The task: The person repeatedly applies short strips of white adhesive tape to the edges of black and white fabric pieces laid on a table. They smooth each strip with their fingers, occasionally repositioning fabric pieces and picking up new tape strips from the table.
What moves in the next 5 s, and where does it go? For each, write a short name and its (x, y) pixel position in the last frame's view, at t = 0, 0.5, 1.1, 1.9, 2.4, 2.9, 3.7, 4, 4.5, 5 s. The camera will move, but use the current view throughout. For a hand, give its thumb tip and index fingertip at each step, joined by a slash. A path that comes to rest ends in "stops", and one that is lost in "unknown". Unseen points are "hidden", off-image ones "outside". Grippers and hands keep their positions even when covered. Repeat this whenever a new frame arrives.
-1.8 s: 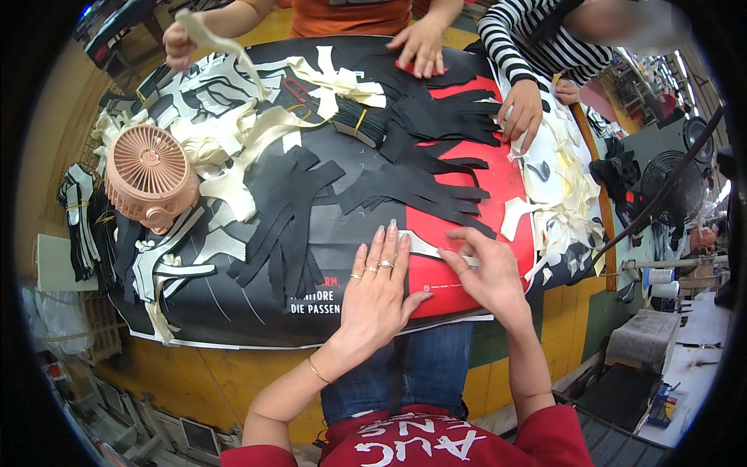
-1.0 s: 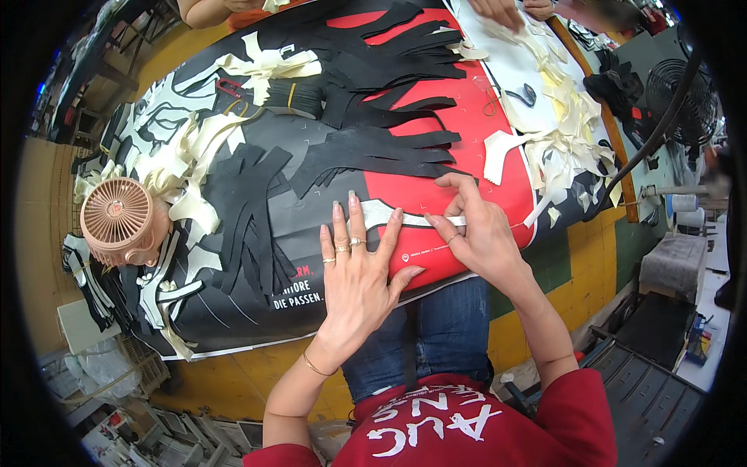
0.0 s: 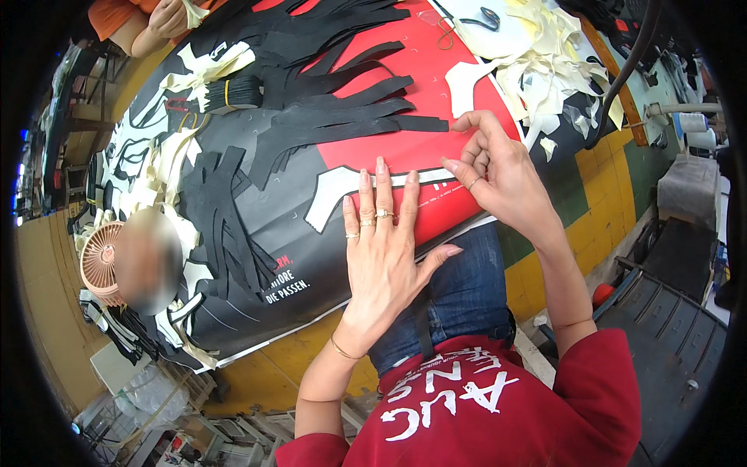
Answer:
black fabric piece with white strip on it: (373, 181) (374, 180) (373, 178) (363, 194) (333, 194) (337, 196) (339, 187) (333, 187) (323, 181) (349, 175)
right hand: (452, 162)/(460, 132) (456, 167)/(460, 145) (479, 187)/(461, 173) (480, 203)/(479, 190) (455, 200)/(438, 178) (455, 203)/(432, 181) (446, 204)/(437, 181) (444, 203)/(435, 182) (415, 183)/(425, 175) (436, 172)/(447, 145)

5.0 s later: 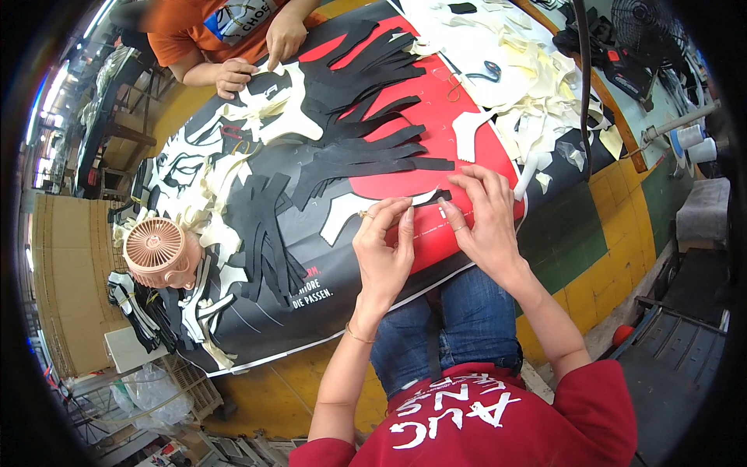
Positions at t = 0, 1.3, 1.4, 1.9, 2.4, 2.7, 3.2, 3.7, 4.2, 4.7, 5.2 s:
black fabric piece with white strip on it: (373, 204) (381, 209) (381, 209) (382, 209) (380, 209) (380, 209) (380, 210) (380, 209) (410, 202) (387, 203) (391, 218)
left hand: (409, 213)/(409, 201) (444, 232)/(442, 207) stops
right hand: (446, 205)/(455, 182) (467, 198)/(452, 185) (467, 195)/(452, 185) (467, 195)/(446, 180) (462, 194)/(450, 187) (466, 201)/(453, 191) (467, 201)/(453, 190) (467, 230)/(457, 195) (475, 224)/(472, 190) (473, 283)/(471, 265) (480, 263)/(476, 249)

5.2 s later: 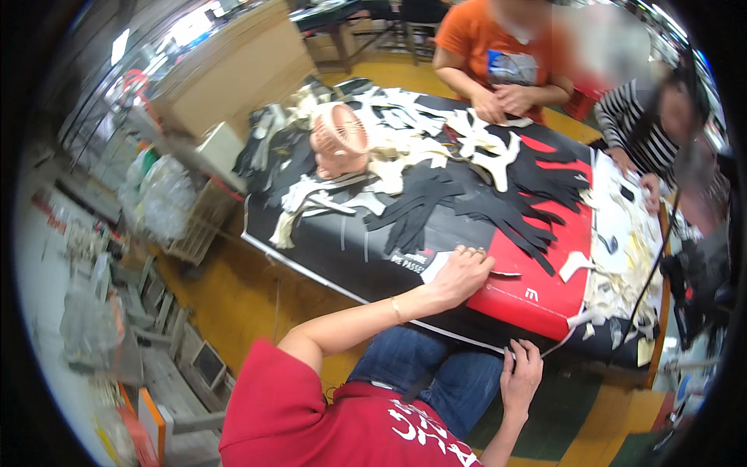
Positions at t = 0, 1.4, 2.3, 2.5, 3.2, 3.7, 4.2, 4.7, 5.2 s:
curved black fabric piece: hidden (519, 219) (536, 270) (562, 272) stops
left hand: (473, 274)/(487, 263) (488, 200)/(490, 194) (498, 288)/(509, 270) (528, 278)/(532, 272) (570, 269)/(567, 273) (569, 269)/(567, 272) (570, 271)/(571, 269) stops
right hand: (507, 354)/(513, 343) (481, 231)/(480, 223) (568, 275)/(573, 274) (581, 270)/(582, 269) (577, 283)/(580, 274) (577, 281)/(578, 275) (579, 281)/(582, 277) stops

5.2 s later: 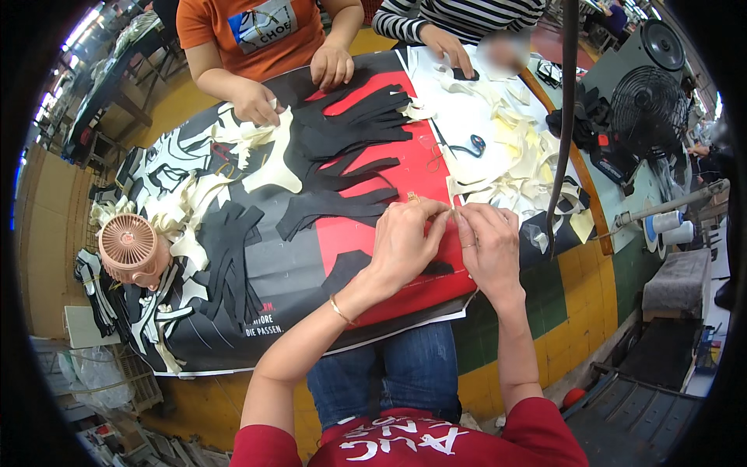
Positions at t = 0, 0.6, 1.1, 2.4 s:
curved black fabric piece: (425, 270) (425, 270) (425, 270) (339, 277)
white adhesive strip: (455, 189) (551, 129) (515, 179) (345, 278)
cream backing paper: hidden (444, 180) (441, 180) (411, 186)
left hand: (443, 213)/(442, 209) (421, 201)/(413, 202) (463, 222)/(461, 196) (351, 323)/(342, 299)
right hand: (459, 219)/(459, 211) (573, 136)/(565, 133) (536, 192)/(533, 182) (343, 276)/(353, 271)

